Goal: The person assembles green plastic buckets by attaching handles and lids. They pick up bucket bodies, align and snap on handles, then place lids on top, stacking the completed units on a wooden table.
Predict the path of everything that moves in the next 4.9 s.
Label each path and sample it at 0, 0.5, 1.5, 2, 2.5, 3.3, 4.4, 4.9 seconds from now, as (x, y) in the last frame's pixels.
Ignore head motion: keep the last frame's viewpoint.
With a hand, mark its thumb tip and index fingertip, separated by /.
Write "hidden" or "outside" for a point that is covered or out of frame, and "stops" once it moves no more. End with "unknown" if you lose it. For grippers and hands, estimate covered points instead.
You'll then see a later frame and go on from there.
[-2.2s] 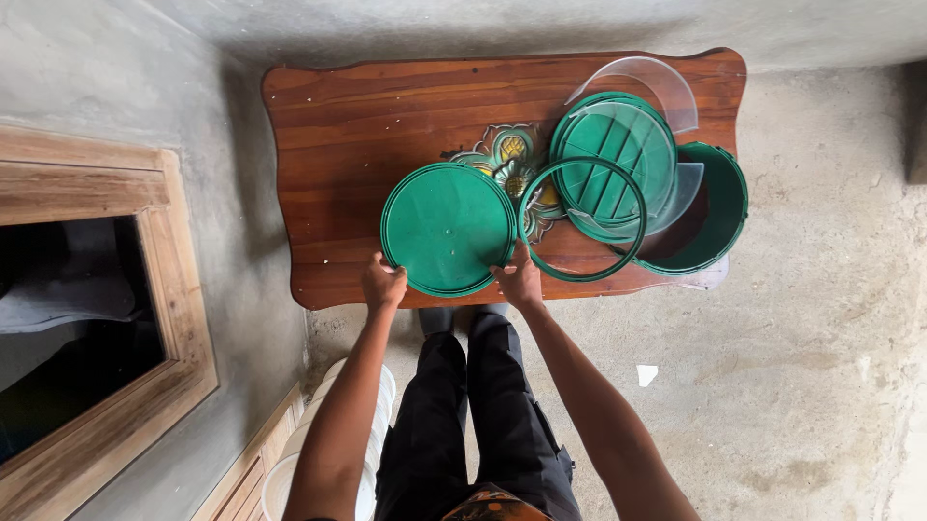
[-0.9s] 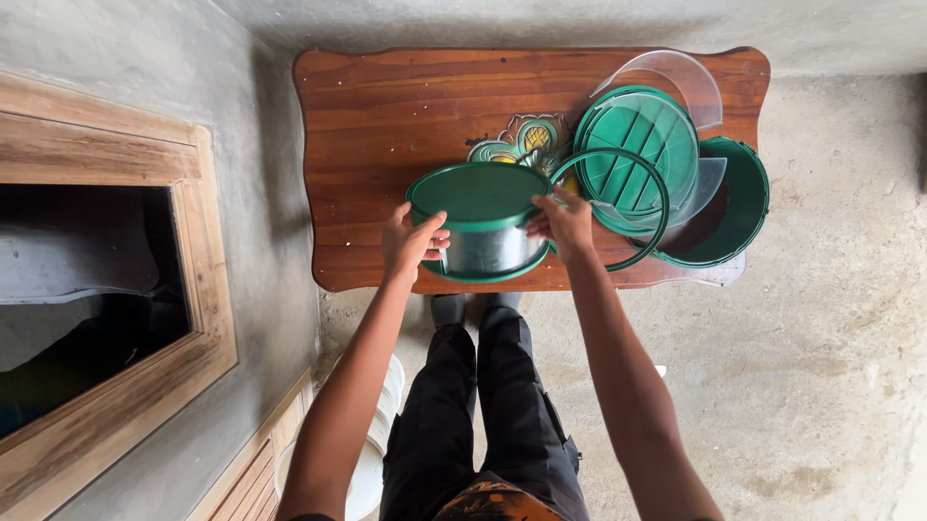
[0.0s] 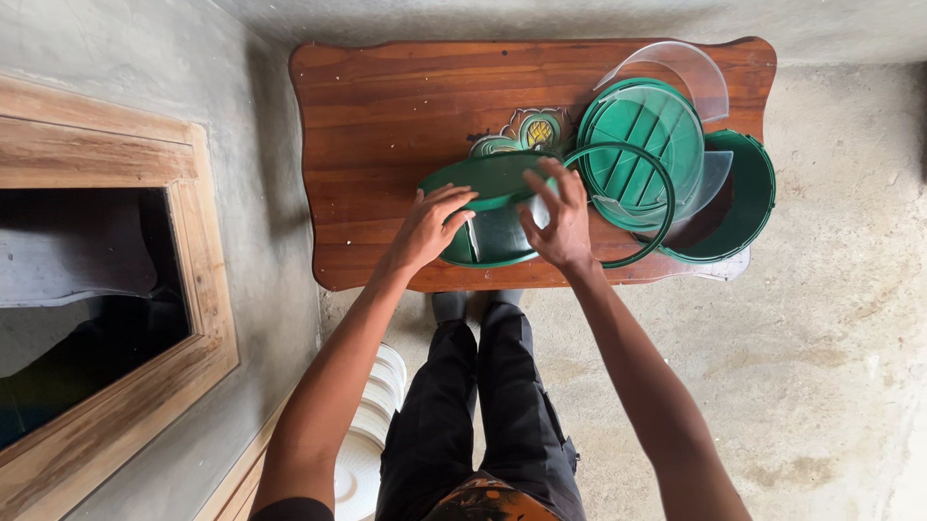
green bucket body with open side: (485, 224) (490, 245) (462, 219) (458, 205) (460, 215) (471, 233) (474, 230) (487, 227)
round green lid: (490, 178) (504, 201) (498, 187) (487, 165) (474, 173) (475, 179) stops
clear curved plastic panel: (504, 234) (496, 265) (491, 248) (513, 207) (527, 198) (532, 202) (539, 216) (579, 213)
left hand: (472, 215)/(476, 195) (474, 241)/(463, 201) (456, 237)/(453, 233) (488, 229)/(484, 219) (481, 242)/(476, 225) (461, 210)/(482, 180) (477, 198)/(489, 177) (474, 195)/(482, 178)
right hand: (526, 209)/(529, 175) (511, 255)/(513, 241) (498, 228)/(504, 215) (489, 204)/(524, 190) (490, 216)/(506, 218) (510, 220)/(517, 221) (496, 248)/(500, 247) (529, 253)/(527, 246)

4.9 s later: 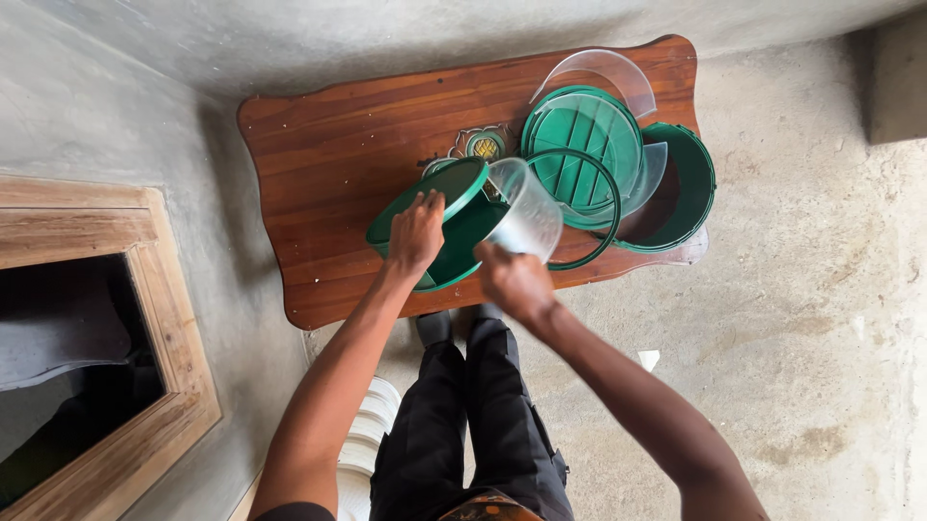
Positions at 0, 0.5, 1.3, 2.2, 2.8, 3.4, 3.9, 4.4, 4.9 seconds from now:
green bucket body with open side: (449, 242) (456, 236) (468, 253) (523, 235) (603, 393) (474, 357) (478, 377) (471, 370) (516, 392)
round green lid: (427, 201) (428, 195) (441, 208) (495, 168) (653, 279) (537, 285) (584, 292) (630, 322) (687, 364)
clear curved plastic panel: (527, 214) (594, 157) (666, 120) (656, 170) outside stops
left hand: (432, 213)/(436, 195) (424, 221)/(435, 194) (437, 253)/(457, 221) (469, 220)/(505, 183) (578, 295)/(626, 253) (562, 343)/(527, 277) (589, 347)/(561, 296) (666, 439)/(634, 373) outside/(713, 478)
right hand: (487, 260)/(484, 253) (648, 197)/(677, 150) (671, 176)/(694, 176) (645, 224)/(677, 201) (714, 369)/(731, 338) (587, 334)/(610, 309) (641, 409)/(645, 348) (685, 460)/(687, 414) (721, 470)/(729, 403)

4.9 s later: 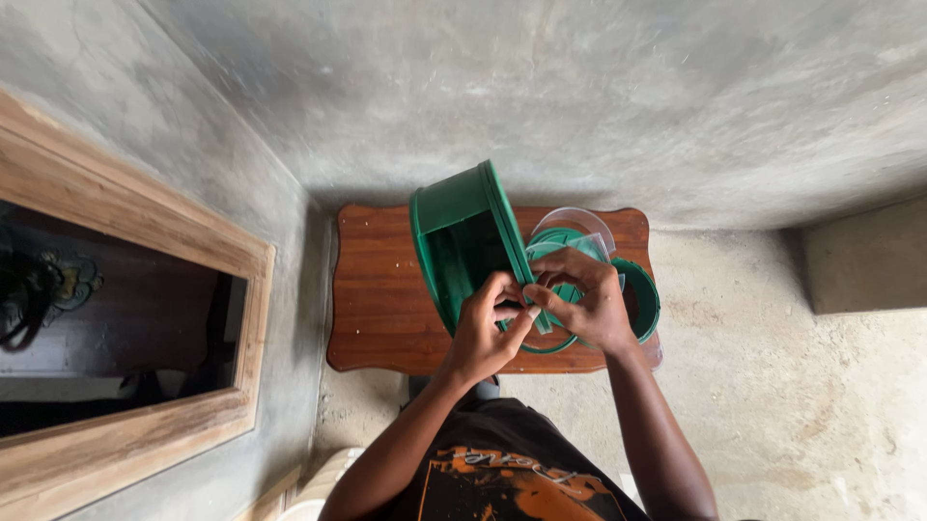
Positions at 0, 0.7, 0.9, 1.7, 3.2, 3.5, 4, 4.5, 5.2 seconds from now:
green bucket body with open side: (461, 246) (453, 235) (448, 234) (445, 243) (447, 238) (455, 243) (462, 239) (457, 229) (410, 226)
round green lid: (514, 243) (489, 212) (483, 211) (487, 217) (493, 199) (502, 208) (520, 213) (515, 226) (527, 222)
green plastic ring: hidden hidden hidden hidden (491, 250) (499, 248) (503, 246) (495, 242) (450, 235)
left hand: (538, 309)/(529, 296) (527, 322)/(522, 295) (522, 320)/(518, 292) (522, 322)/(509, 300) (487, 238)/(495, 241) (499, 241)/(499, 240) (505, 272)/(503, 256) (485, 285)/(484, 260) (434, 245)/(445, 228)
right hand: (531, 291)/(532, 265) (513, 299)/(523, 267) (511, 298)/(524, 271) (510, 299)/(514, 262) (526, 272)/(530, 256) (521, 279)/(525, 261) (510, 235)/(529, 222) (507, 221)/(513, 224) (562, 236)/(566, 229)

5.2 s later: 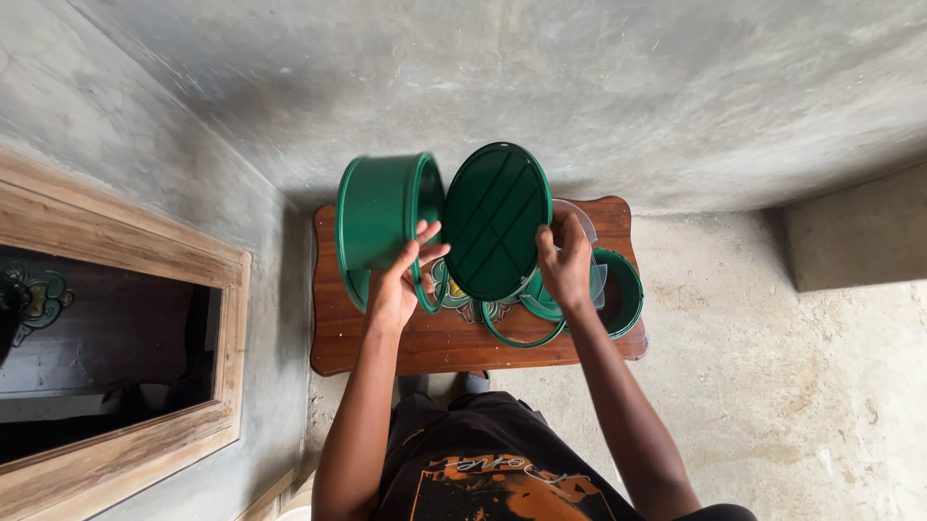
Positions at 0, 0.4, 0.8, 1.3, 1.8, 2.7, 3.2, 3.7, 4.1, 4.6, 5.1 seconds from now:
green bucket body with open side: (385, 224) (385, 280) (381, 303) (350, 300) (326, 312) (369, 281) (407, 257) (443, 246) (450, 246) (462, 277) (460, 275)
round green lid: (497, 221) (499, 274) (482, 277) (439, 245) (447, 246) (423, 280) stops
green plastic ring: (427, 232) (420, 285) (419, 310) (390, 305) (364, 308) (403, 280) (442, 257) (481, 246) (490, 240) (489, 251) (494, 251)
left hand: (411, 243)/(422, 224) (429, 257)/(419, 253) (419, 283)/(408, 277) (372, 275)/(372, 282) (328, 295)/(343, 295) (370, 275)/(392, 272) (430, 255)/(448, 247) (476, 294)/(471, 277) (463, 265)/(451, 216) stops
right hand: (542, 226)/(546, 219) (483, 321)/(491, 307) (461, 354)/(467, 335) (498, 292)/(492, 289) (484, 293)/(486, 291) (493, 271)/(493, 266) (447, 294)/(444, 286) (478, 269)/(475, 258) (477, 267)/(482, 258) (488, 265)/(493, 246) (489, 273)/(491, 250)

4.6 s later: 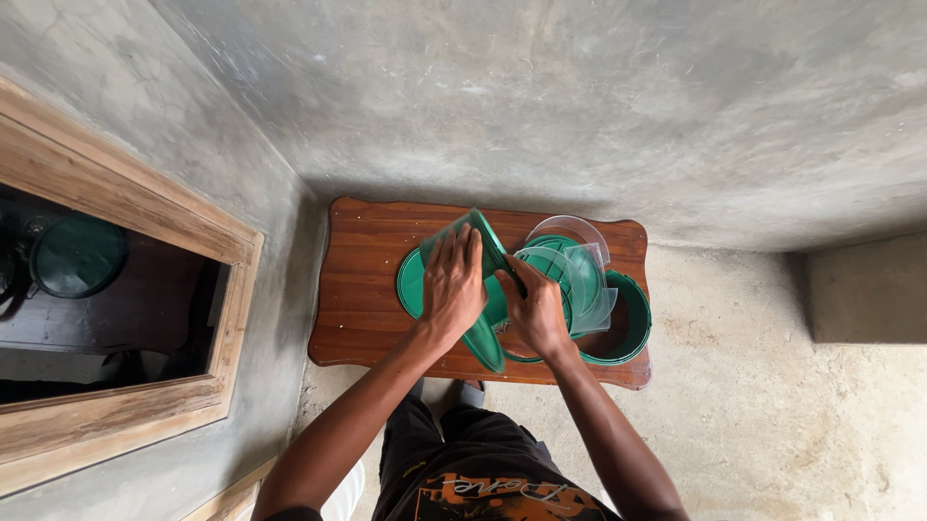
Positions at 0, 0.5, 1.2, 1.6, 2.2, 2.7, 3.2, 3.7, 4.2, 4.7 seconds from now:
green bucket body with open side: (471, 282) (469, 280) (480, 279) (484, 278) (483, 277) (494, 281) (481, 251) (473, 238) (509, 234) (501, 228)
green plastic ring: (501, 260) (506, 260) (524, 260) (529, 263) (538, 263) (538, 285) (521, 256) (523, 232) (551, 235) (547, 228)
left hand: (472, 269)/(472, 226) (477, 273)/(468, 223) (481, 285)/(481, 232) (483, 291)/(486, 236) (473, 282)/(476, 230) (486, 279)/(487, 243) (500, 310)/(486, 255) (443, 210)/(451, 204) (472, 246)/(471, 218) (458, 239)/(462, 216)
right hand: (499, 274)/(506, 255) (499, 282)/(503, 259) (509, 297)/(518, 275) (510, 301)/(519, 280) (523, 294)/(529, 276) (507, 247)/(501, 244) (512, 269)/(501, 259) (514, 310)/(505, 291) (536, 247)/(533, 268) (529, 259)/(516, 269)

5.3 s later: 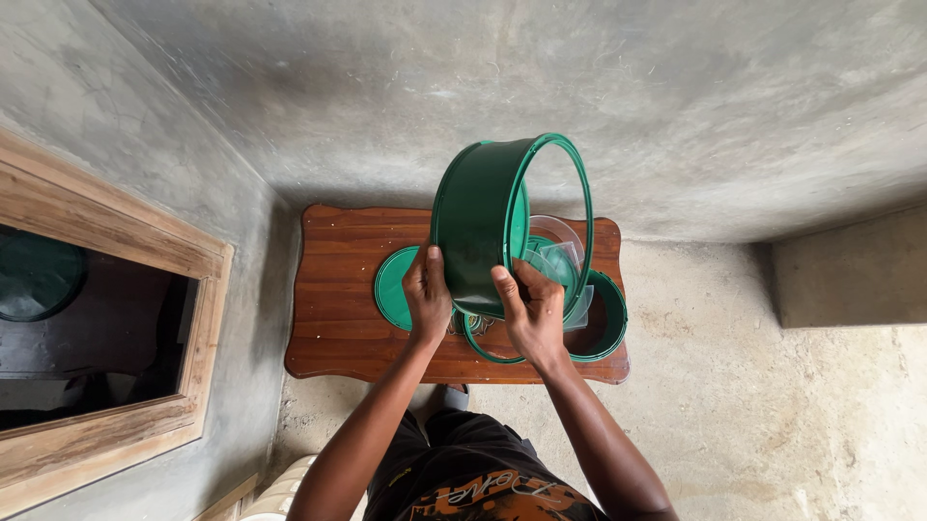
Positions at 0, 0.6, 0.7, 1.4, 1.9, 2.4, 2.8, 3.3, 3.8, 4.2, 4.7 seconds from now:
green bucket body with open side: (481, 229) (464, 260) (471, 252) (459, 264) (427, 256) (430, 246) (435, 245) (414, 256) (410, 258) (364, 273) (380, 288)
green plastic ring: (550, 220) (504, 234) (500, 233) (496, 233) (471, 212) (482, 212) (491, 217) (553, 190) (500, 189) (527, 252) (519, 304)
left hand: (434, 250)/(447, 232) (416, 193)/(422, 168) (413, 180)/(426, 170) (442, 231)/(435, 254) (438, 235)/(435, 256) (443, 236)/(437, 259) (446, 236)/(435, 263) (400, 237)/(394, 267) (366, 232)/(365, 269) (323, 245)/(324, 281) (345, 263)/(341, 297)
right hand: (496, 269)/(502, 293) (493, 329)/(492, 316) (494, 339)/(486, 316) (483, 237)/(471, 238) (455, 215)/(450, 240) (463, 218)/(461, 251) (436, 239)/(460, 254) (522, 205)/(511, 245) (512, 208)/(493, 224) (519, 286)/(515, 282) (514, 357)/(512, 350)

